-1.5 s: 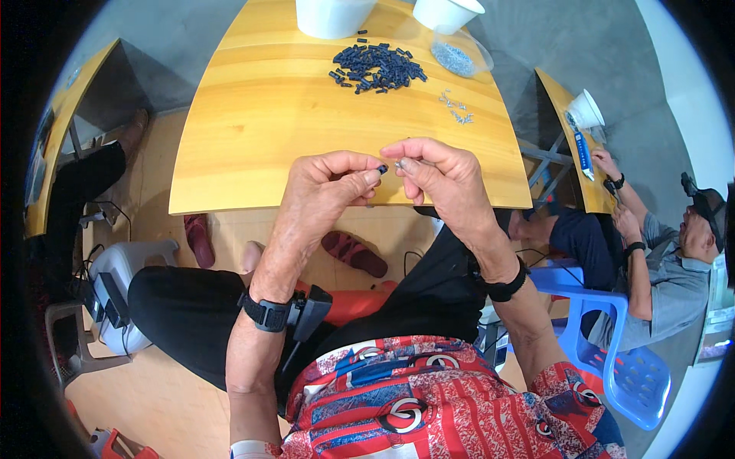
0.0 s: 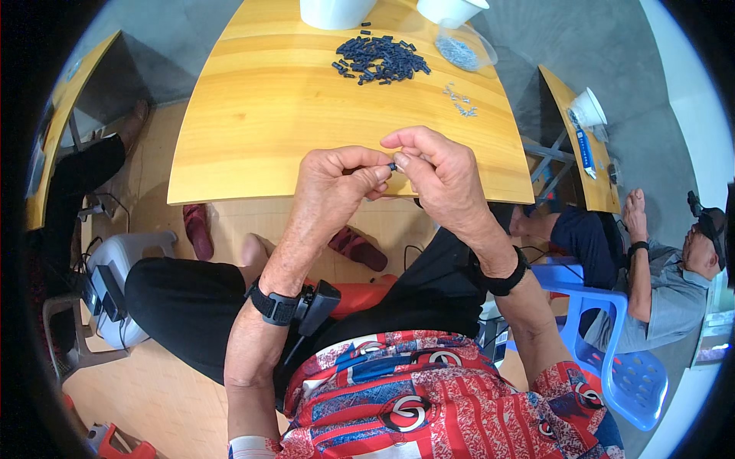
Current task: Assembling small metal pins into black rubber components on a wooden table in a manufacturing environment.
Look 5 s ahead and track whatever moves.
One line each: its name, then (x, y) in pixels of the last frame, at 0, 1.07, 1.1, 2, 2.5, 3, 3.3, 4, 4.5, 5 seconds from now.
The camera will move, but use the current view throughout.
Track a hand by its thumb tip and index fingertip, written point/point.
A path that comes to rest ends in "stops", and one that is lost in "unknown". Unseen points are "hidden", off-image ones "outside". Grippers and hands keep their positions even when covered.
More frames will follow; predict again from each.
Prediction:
black rubber component: (392, 166) (384, 160) (383, 163) (371, 153) (376, 154) (381, 158) stops
black rubber component: hidden (415, 133) (415, 133) (413, 133) (414, 139) (396, 154) (388, 157) (386, 162) (383, 150) (386, 156)
left hand: (383, 170)/(389, 167) (375, 161)/(381, 157) (376, 162)/(380, 158) (362, 157)/(366, 155) (367, 160)/(370, 156) (372, 162)/(376, 160) stops
right hand: (403, 162)/(393, 148) (401, 166)/(395, 158) (400, 167)/(394, 160) (416, 140)/(421, 132) (419, 137)/(412, 140) (403, 148)/(398, 154) (395, 151)/(398, 154) (393, 155)/(393, 155) (393, 146)/(398, 145) (394, 150)/(399, 147)

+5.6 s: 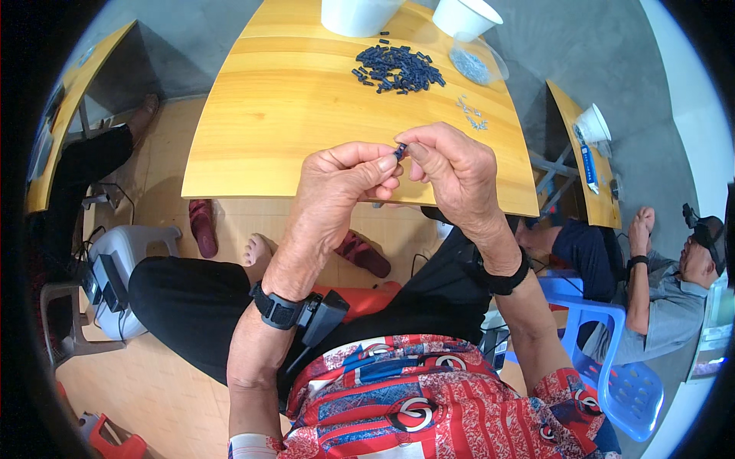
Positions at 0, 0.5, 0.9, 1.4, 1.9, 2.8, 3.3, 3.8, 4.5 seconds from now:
black rubber component: (397, 155) (394, 154) (395, 164) (393, 169) (398, 174) (394, 173) (393, 170) (404, 173) (419, 177)
black rubber component: (402, 148) (395, 150) (397, 159) (395, 162) (400, 162) (395, 170) (394, 167) (406, 170) (422, 173)
left hand: (387, 161)/(394, 156) (385, 161)/(390, 156) (385, 169)/(389, 163) (384, 171)/(389, 170) (386, 174)/(396, 175) (389, 180)/(393, 192) (388, 176)/(402, 188) (402, 183)/(410, 196) (414, 179)/(426, 191)
right hand: (410, 149)/(406, 145) (403, 163)/(402, 148) (401, 173)/(404, 158) (394, 188)/(398, 161) (397, 183)/(405, 160) (403, 188)/(411, 180) (401, 192)/(427, 199) (416, 206)/(429, 208) (425, 189)/(431, 174)

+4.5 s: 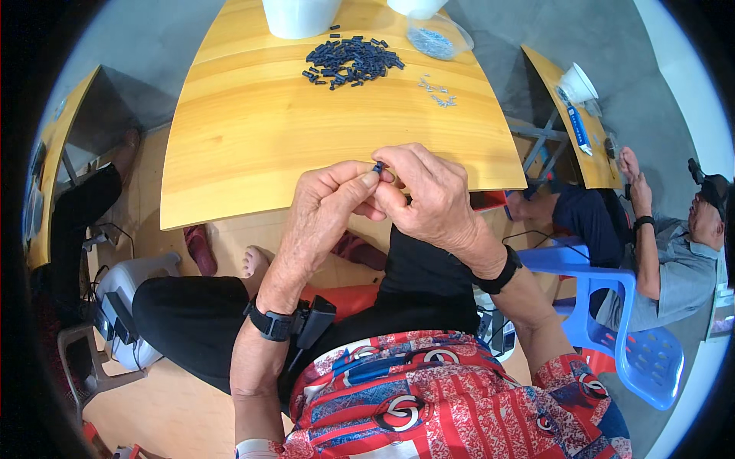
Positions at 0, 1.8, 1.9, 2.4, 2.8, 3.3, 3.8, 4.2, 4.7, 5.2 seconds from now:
left hand: (371, 173)/(388, 183) (320, 168)/(323, 171) (304, 167)/(306, 170) (324, 178)/(318, 177) (329, 172)/(325, 174) (329, 175)/(325, 178) (331, 182)/(325, 183) (336, 173)/(326, 180) stops
right hand: (386, 181)/(388, 165) (516, 179)/(520, 173) (527, 171)/(528, 165) (372, 79)/(365, 74) (365, 84)/(367, 83) (374, 95)/(373, 91) outside outside (381, 79)/(363, 67) (381, 94)/(354, 74)

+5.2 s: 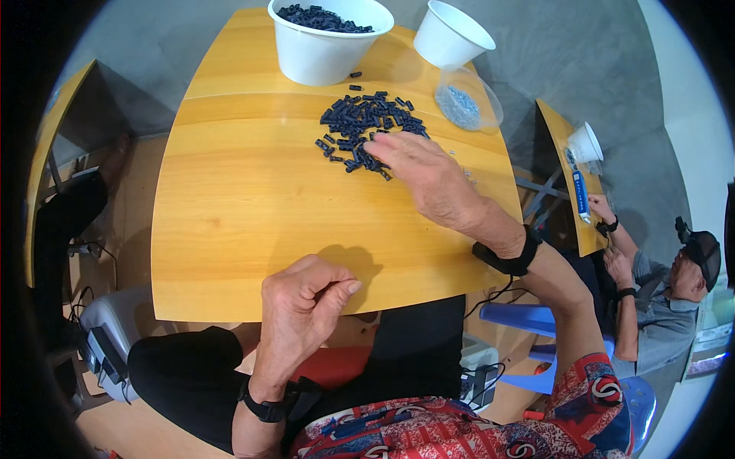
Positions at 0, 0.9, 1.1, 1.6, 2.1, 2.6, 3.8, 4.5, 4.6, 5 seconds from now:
black rubber component: hidden hidden hidden hidden hidden (321, 138) (364, 298) (371, 310) stops
left hand: (354, 287)/(344, 286) (351, 283)/(345, 280) (347, 284)/(344, 281) (337, 282)/(332, 276) (338, 281)/(331, 277) (342, 281)/(333, 277) (346, 298)/(354, 281) (360, 314)/(364, 290) (361, 316)/(366, 290) (366, 309)/(372, 294)
right hand: (403, 176)/(377, 151) (409, 183)/(396, 164) (370, 176)/(356, 161) (349, 185)/(334, 178) (364, 155)/(354, 148) (326, 138)/(332, 135) (374, 302)/(379, 294) (387, 313)/(388, 303) (389, 316)/(393, 301) (380, 317)/(391, 304)

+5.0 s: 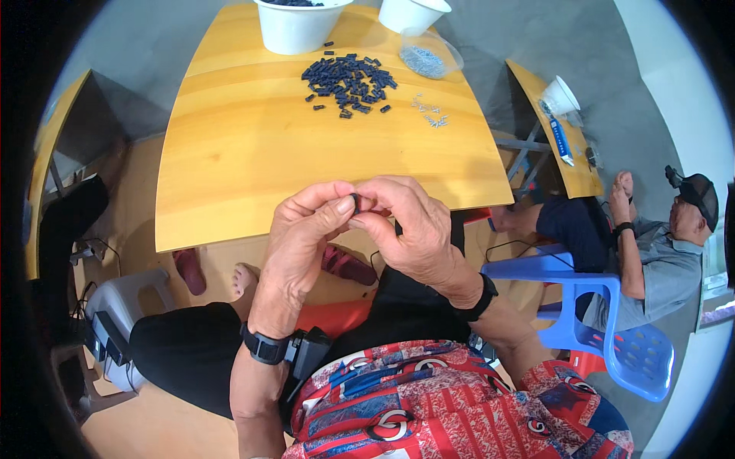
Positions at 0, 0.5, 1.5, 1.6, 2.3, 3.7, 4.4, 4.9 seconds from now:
black rubber component: (355, 202) (369, 209) (357, 203) (356, 204) (348, 193) (356, 203) (348, 191) (349, 194)
small metal pin: hidden hidden hidden hidden (389, 167) (359, 204) (351, 188) hidden
right hand: (360, 215)/(367, 193) (386, 207)/(382, 197) (415, 105)/(416, 103) (415, 104)/(416, 103) (392, 159)/(382, 165) (364, 193)/(354, 166) (379, 180)/(377, 169) (373, 201)/(362, 191)

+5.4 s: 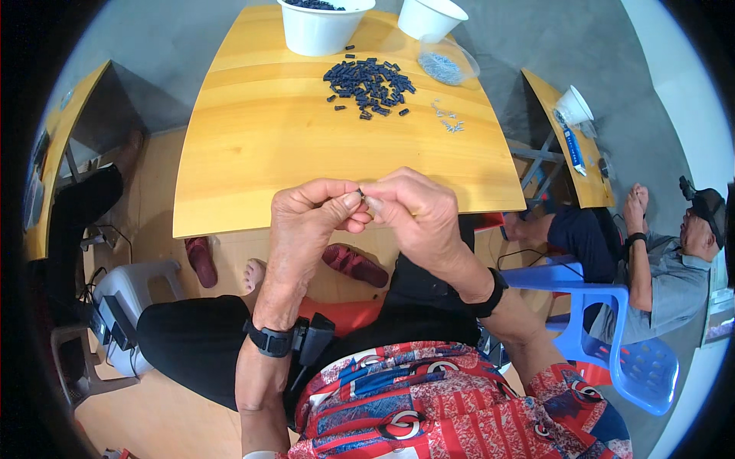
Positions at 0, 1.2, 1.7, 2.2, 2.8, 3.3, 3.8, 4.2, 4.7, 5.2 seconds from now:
black rubber component: (359, 193) (363, 192) (363, 187) (365, 186) (339, 167) (340, 158) (340, 150) (344, 153) (344, 153) (367, 147)
black rubber component: (403, 112) (403, 112) (403, 112) (403, 112) (401, 115) (402, 112) (394, 111) (388, 110) (403, 122) (420, 135)
left hand: (354, 196)/(360, 192) (357, 196)/(363, 192) (356, 192)/(361, 189) (356, 192)/(363, 187) (332, 175)/(335, 168) (333, 167)/(336, 159) (335, 157)/(337, 151) (337, 159)/(341, 154) (337, 159)/(341, 153) (362, 154)/(364, 150)
right hand: (376, 200)/(370, 195) (372, 187)/(367, 182) (414, 111)/(414, 105) (409, 115)/(409, 112) (401, 123)/(407, 118) (397, 122)/(404, 118) (396, 123)/(395, 114) (386, 117)/(385, 112) (416, 145)/(418, 144) (404, 148)/(396, 147)

